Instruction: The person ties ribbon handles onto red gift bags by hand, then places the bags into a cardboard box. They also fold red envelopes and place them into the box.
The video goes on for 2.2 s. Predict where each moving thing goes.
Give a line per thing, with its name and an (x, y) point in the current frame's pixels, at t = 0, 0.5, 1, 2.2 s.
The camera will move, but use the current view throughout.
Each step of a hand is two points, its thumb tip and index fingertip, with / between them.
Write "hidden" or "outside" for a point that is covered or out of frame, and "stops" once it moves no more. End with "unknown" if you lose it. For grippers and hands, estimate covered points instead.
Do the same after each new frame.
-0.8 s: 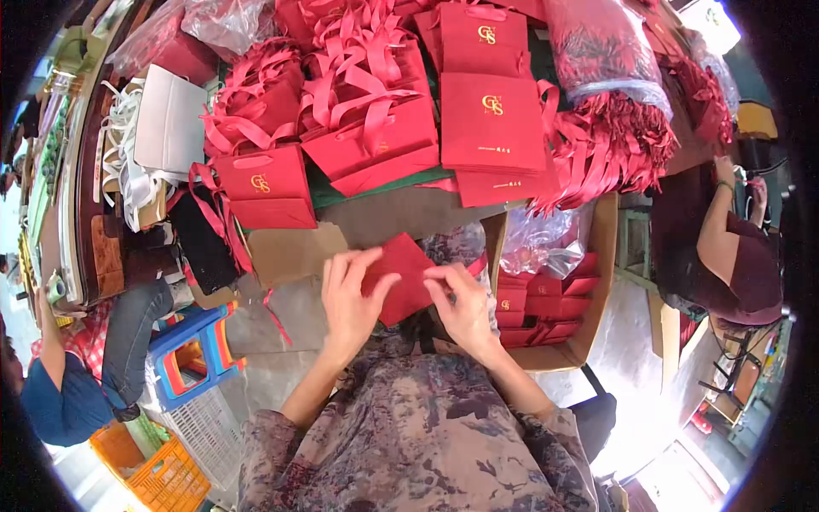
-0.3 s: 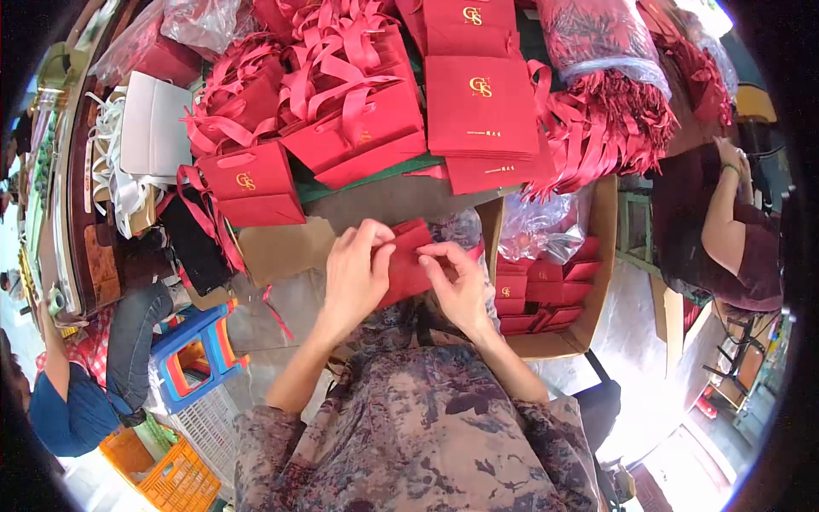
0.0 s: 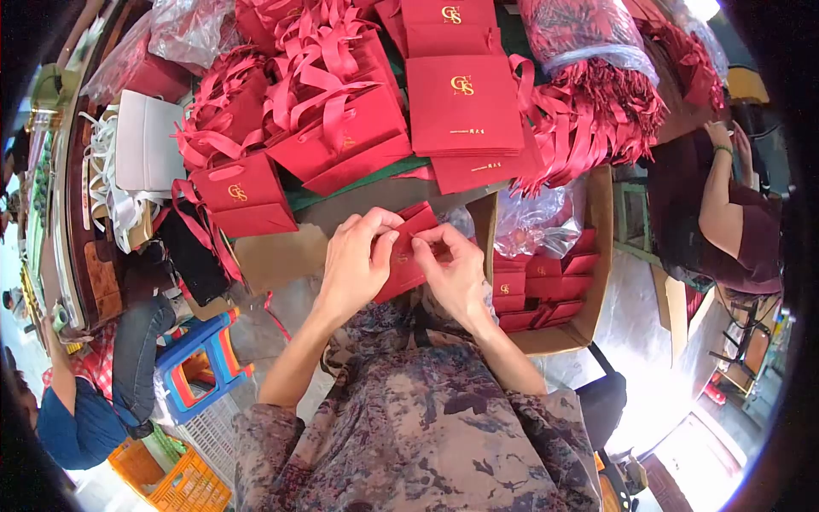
small red paper gift bag: (402, 253) (403, 257) (400, 258) (422, 269)
left hand: (392, 234)/(395, 225) (392, 237)/(397, 226) (387, 242)/(389, 235) (428, 274)/(432, 270)
right hand: (417, 244)/(421, 240) (415, 237)/(422, 234) (404, 246)/(415, 243) (449, 263)/(444, 256)

